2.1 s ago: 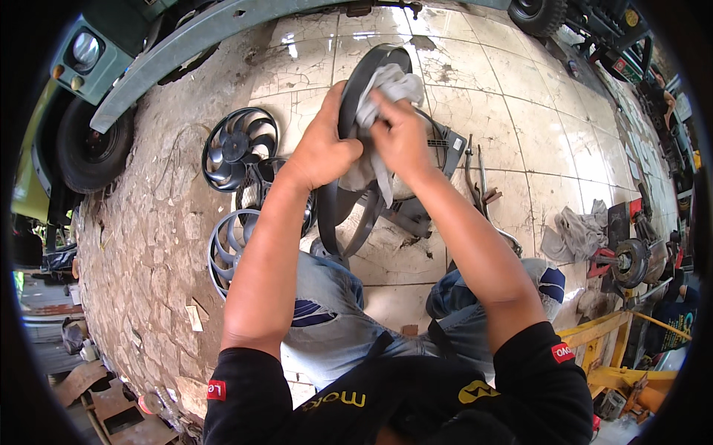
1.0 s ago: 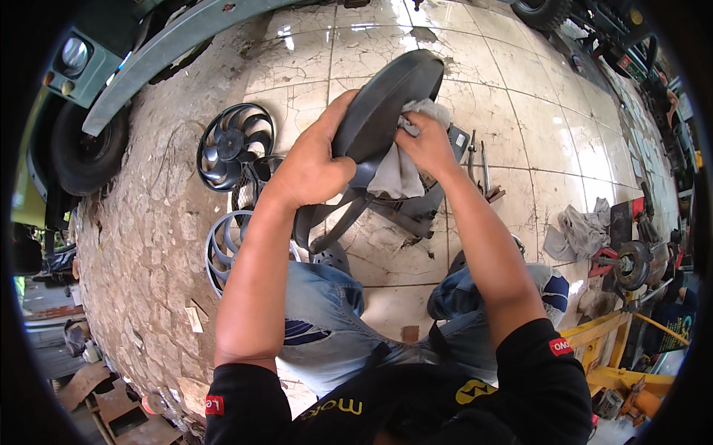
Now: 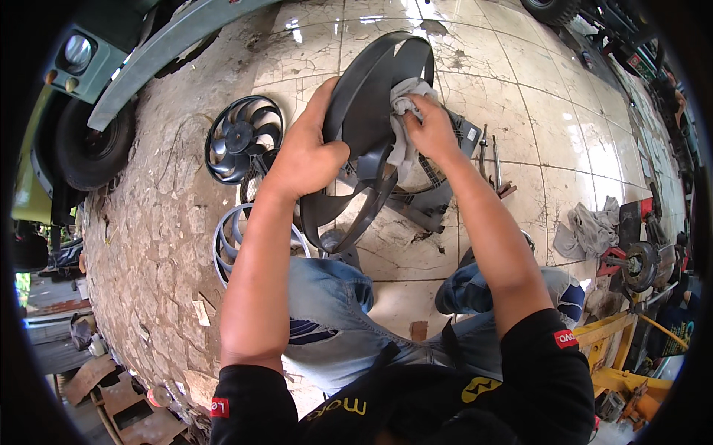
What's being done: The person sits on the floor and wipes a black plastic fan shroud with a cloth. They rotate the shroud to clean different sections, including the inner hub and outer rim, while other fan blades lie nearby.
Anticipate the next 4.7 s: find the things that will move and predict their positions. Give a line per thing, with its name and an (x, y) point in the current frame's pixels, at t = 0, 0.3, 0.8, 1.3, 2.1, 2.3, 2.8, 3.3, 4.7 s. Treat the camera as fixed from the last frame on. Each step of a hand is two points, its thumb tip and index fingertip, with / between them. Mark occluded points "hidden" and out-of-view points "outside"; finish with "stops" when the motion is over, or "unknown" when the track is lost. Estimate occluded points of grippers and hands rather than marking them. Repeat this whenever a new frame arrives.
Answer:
black plastic ring fan: (368, 145) (366, 143) (373, 148) (381, 140) (366, 131) (365, 124) (363, 125) (357, 131) (376, 150)
grey wiping cloth: (405, 111) (410, 97) (424, 134) (413, 201) (390, 124) (408, 150) (398, 125) (392, 101) (419, 153)
left hand: (333, 144)/(335, 81) (334, 142)/(334, 80) (340, 140)/(337, 75) (348, 129)/(335, 78) (301, 119)/(299, 64) (301, 117)/(297, 61) (312, 118)/(317, 66) (315, 107)/(306, 67) (347, 63)/(312, 34)
right hand: (406, 111)/(405, 94) (418, 114)/(405, 93) (436, 124)/(432, 102) (421, 180)/(424, 175) (391, 139)/(396, 127) (396, 168)/(401, 160) (390, 141)/(394, 140) (393, 110)/(390, 112) (427, 166)/(432, 173)

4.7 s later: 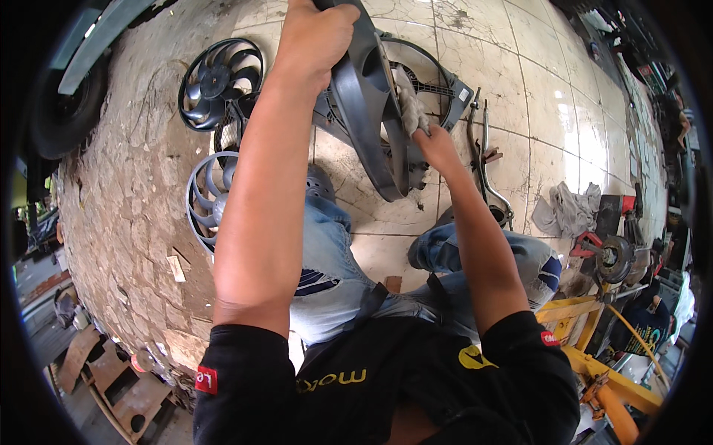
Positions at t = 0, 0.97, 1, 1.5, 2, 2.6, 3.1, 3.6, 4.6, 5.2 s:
black plastic ring fan: (372, 100) (404, 91) (406, 88) (385, 58) (381, 62) (377, 122) (366, 126) (368, 126) (368, 126) (374, 128)
grey wiping cloth: (410, 106) (465, 55) (469, 55) (489, 3) (546, 38) (409, 116) (401, 137) (380, 140) (374, 148) (363, 154)
left hand: (352, 7)/outside outside outside (369, 3)/outside (362, 12)/(340, 11) (357, 49)/(340, 39) (357, 55)/(343, 52) stops
right hand: (418, 120)/(421, 127) (473, 61)/(466, 54) (481, 62)/(473, 53) (491, 8)/(491, 4) (574, 68)/(572, 65) (404, 130)/(409, 114) (384, 152)/(381, 127) (390, 142)/(388, 133) (364, 166)/(363, 155) (362, 163)/(359, 152)

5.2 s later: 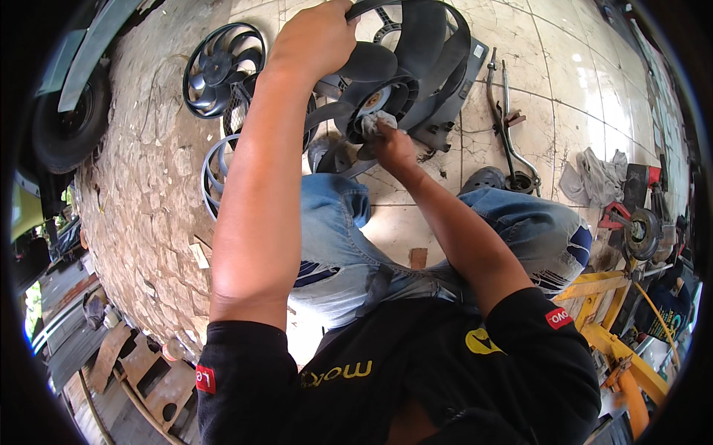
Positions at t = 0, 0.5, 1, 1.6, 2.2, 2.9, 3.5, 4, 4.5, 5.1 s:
grey wiping cloth: (377, 125) (380, 116) (375, 114) (383, 124) (365, 122) (354, 139) (385, 134) (356, 139) (352, 145) (355, 140)
left hand: (352, 18)/(340, 18) (349, 19)/(339, 18) (349, 18)/(339, 18) (349, 17)/(339, 18) (347, 17)/(337, 18) (336, 19)/(331, 16) (347, 19)/(340, 19) (342, 18)/(332, 20) (344, 16)/(333, 16) (335, 16)/(330, 15)
right hand: (377, 135)/(373, 123) (389, 118)/(393, 105) (378, 121)/(385, 113) (388, 100)/(399, 86) (389, 94)/(378, 90) (361, 118)/(354, 118) (398, 124)/(394, 112) (359, 143)/(363, 140) (357, 136)/(355, 133) (381, 101)/(374, 102)

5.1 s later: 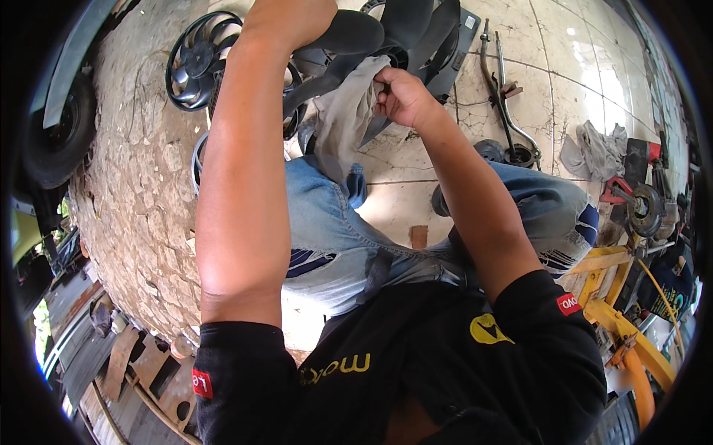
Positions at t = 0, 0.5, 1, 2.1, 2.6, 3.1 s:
grey wiping cloth: (346, 117) (343, 121) (356, 130) (355, 111) (353, 105) (380, 76)
right hand: (372, 75)/(364, 77) (357, 108)/(357, 107) (355, 102)/(358, 105) (357, 88)/(365, 72) (359, 100)/(363, 87) (399, 42)/(386, 23)

